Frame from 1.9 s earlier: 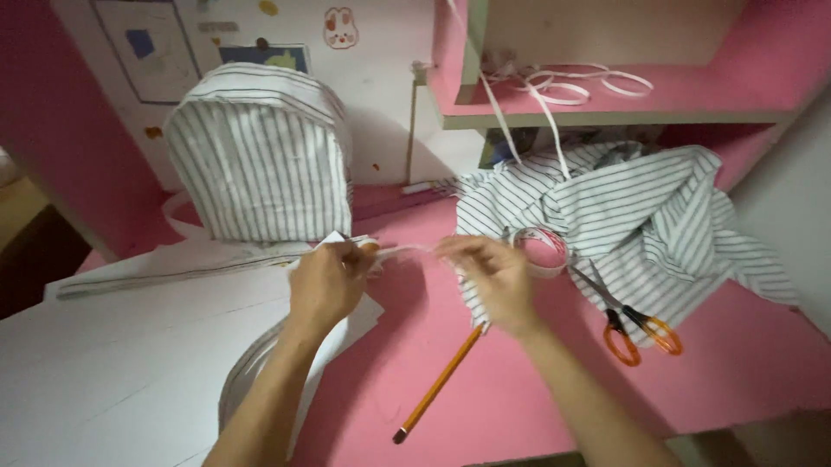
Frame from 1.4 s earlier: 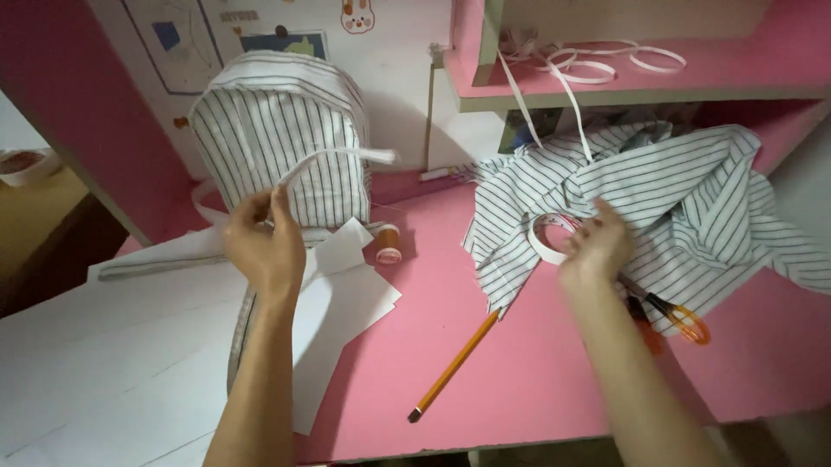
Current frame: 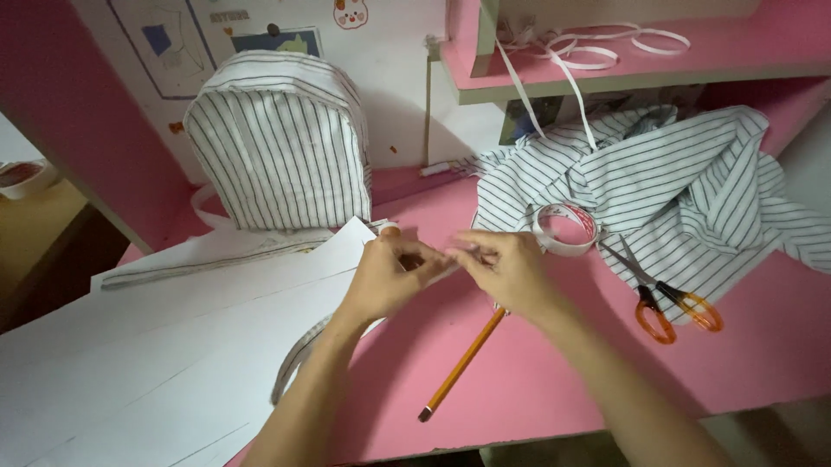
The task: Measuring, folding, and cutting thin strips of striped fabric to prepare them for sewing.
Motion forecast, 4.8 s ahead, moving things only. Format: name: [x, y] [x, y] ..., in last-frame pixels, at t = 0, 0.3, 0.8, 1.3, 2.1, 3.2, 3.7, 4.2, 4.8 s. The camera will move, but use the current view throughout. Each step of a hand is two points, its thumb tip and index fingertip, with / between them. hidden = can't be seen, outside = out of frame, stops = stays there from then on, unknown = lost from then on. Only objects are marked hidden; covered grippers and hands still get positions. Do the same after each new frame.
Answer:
thin striped fabric strip: [318, 330] [412, 297] [368, 306] [314, 239] [391, 236] [358, 231] [319, 212] [340, 224] [395, 240]
orange-handled scissors: [656, 288] [656, 288] [656, 288] [656, 288] [654, 292] [449, 258] [441, 296] [433, 313] [476, 251]
left hand: [446, 266]/[449, 261] [430, 292]/[434, 295] [395, 304]/[402, 305] [321, 259]/[326, 250] [388, 211]/[385, 212] [341, 194]/[346, 198] [293, 195]/[299, 208] [309, 199]/[311, 213] [458, 258]/[445, 259]
right hand: [455, 258]/[451, 245] [452, 293]/[451, 290] [577, 176]/[570, 180] [442, 289]/[440, 283] [660, 329]/[655, 292] [440, 288]/[440, 242] [447, 324]/[423, 269] [433, 339]/[416, 286] [456, 277]/[465, 232]

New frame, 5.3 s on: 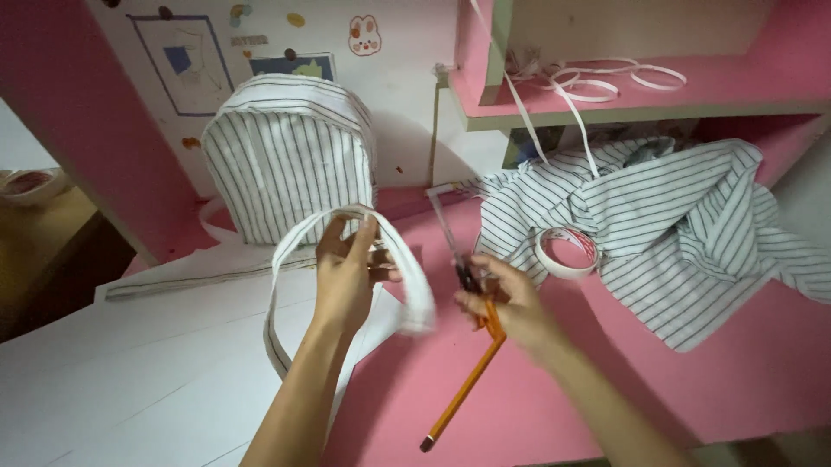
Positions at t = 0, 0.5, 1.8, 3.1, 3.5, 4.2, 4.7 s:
thin striped fabric strip: [325, 215] [330, 221] [331, 226] [350, 234] [346, 228] [366, 234] [358, 225]
orange-handled scissors: [469, 279] [436, 326] [433, 334] [441, 319] [439, 314] [443, 310] [443, 300]
left hand: [373, 217]/[372, 213] [332, 228]/[332, 219] [341, 229]/[324, 218] [376, 232]/[385, 270] [374, 227]/[397, 263] [398, 236]/[403, 281] [391, 234]/[397, 242]
right hand: [455, 304]/[459, 262] [428, 352]/[425, 313] [411, 351]/[414, 295] [436, 341]/[426, 285] [424, 335]/[418, 288] [428, 329]/[428, 278] [442, 324]/[438, 276]

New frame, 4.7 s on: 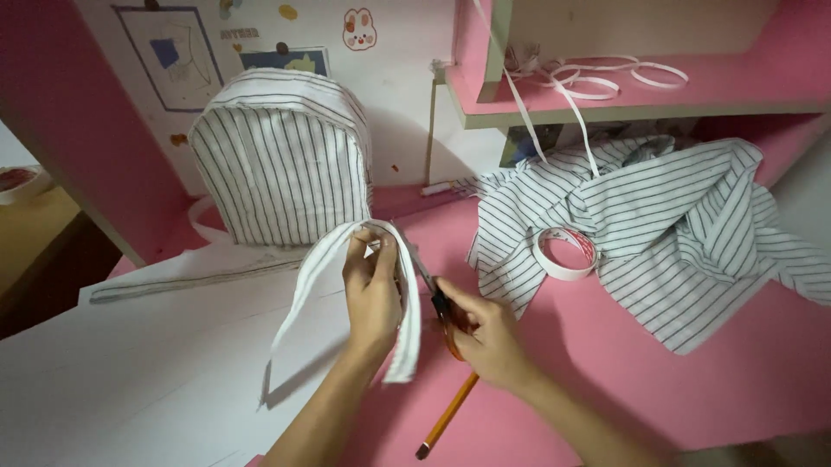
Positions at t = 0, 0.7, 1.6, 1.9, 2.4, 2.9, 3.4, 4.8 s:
thin striped fabric strip: [353, 227] [375, 230] [388, 220] [391, 223] [384, 225] [386, 223] [399, 225] [427, 251]
orange-handled scissors: [441, 304] [451, 296] [459, 295] [459, 295] [458, 293] [462, 297] [458, 293] [483, 276]
left hand: [387, 236]/[393, 244] [406, 242]/[417, 248] [410, 252]/[410, 259] [416, 255]/[414, 261] [416, 251]/[413, 264] [411, 244]/[415, 264] [424, 254]/[428, 265] [442, 258]/[429, 231]
right hand: [439, 328]/[436, 279] [450, 317]/[440, 269] [447, 314]/[451, 267] [448, 310]/[445, 267] [444, 313]/[443, 267] [448, 307]/[451, 269] [447, 306]/[455, 266] [456, 295]/[463, 257]

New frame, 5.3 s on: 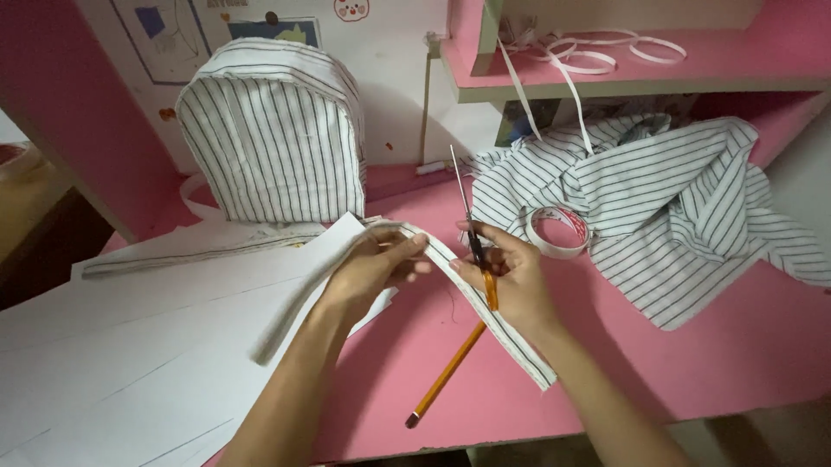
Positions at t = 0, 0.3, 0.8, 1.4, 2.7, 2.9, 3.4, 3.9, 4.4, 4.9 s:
thin striped fabric strip: [406, 230] [398, 217] [398, 210] [403, 212] [397, 214] [397, 214] [427, 233] [426, 230] [418, 230] [426, 231]
orange-handled scissors: [478, 249] [484, 243] [457, 275] [452, 277] [456, 280] [456, 279] [469, 259] [480, 257] [467, 275] [469, 269]
left hand: [427, 232]/[419, 244] [414, 222]/[409, 238] [410, 216]/[411, 224] [413, 220]/[411, 229] [409, 226]/[408, 225] [412, 228]/[408, 232] [446, 248]/[426, 259] [451, 240]/[432, 258] [432, 241]/[420, 254] [425, 237]/[427, 215]
right hand: [450, 266]/[460, 223] [455, 249]/[464, 224] [437, 293]/[429, 249] [440, 296]/[435, 254] [455, 289]/[447, 256] [465, 288]/[451, 257] [446, 278]/[449, 242] [455, 262]/[460, 236] [474, 260]/[464, 245] [449, 276]/[454, 251]

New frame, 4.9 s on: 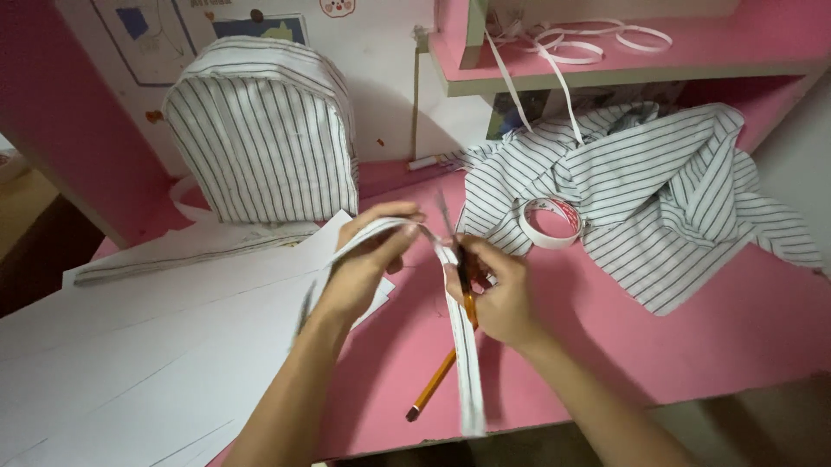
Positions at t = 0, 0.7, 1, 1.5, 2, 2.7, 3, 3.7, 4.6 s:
thin striped fabric strip: [418, 226] [407, 214] [389, 208] [399, 217] [394, 211] [402, 219] [401, 217] [405, 224] [406, 238]
left hand: [417, 232]/[418, 210] [410, 222]/[414, 234] [401, 218]/[403, 231] [409, 228]/[412, 235] [407, 226]/[410, 233] [413, 231]/[415, 241] [409, 231]/[412, 240] [415, 237]/[411, 249] [415, 249]/[410, 251]
right hand: [442, 270]/[447, 244] [443, 271]/[449, 237] [414, 295]/[427, 259] [418, 297]/[441, 253] [423, 289]/[445, 245] stops

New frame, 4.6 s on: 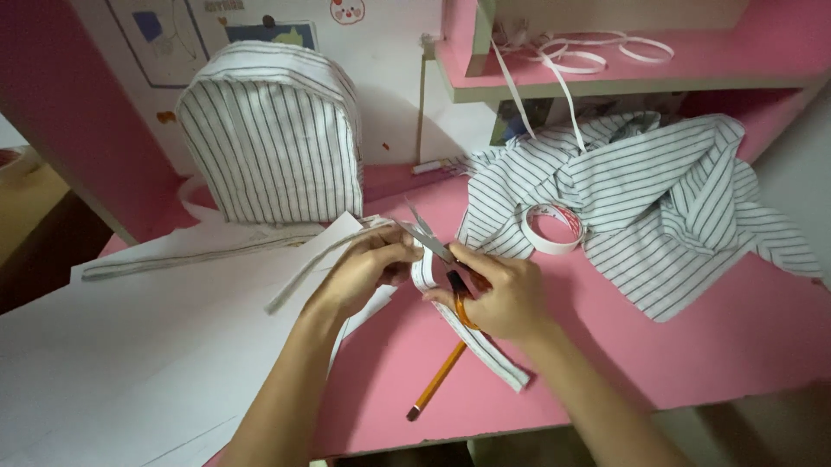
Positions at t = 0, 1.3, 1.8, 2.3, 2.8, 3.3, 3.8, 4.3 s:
thin striped fabric strip: [413, 240] [427, 247] [429, 251] [426, 249] [422, 249] [422, 252] [433, 256] [433, 262]
left hand: [422, 252]/[416, 253] [411, 221]/[415, 241] [412, 222]/[414, 239] [410, 222]/[415, 238] [403, 218]/[410, 227] [405, 216]/[406, 214] [418, 226]/[416, 228] [419, 226]/[414, 228]
right hand: [428, 294]/[453, 248] [427, 302]/[432, 279] [422, 296]/[431, 287] [421, 288]/[425, 278] [419, 289]/[423, 270] [420, 292]/[437, 288] stops

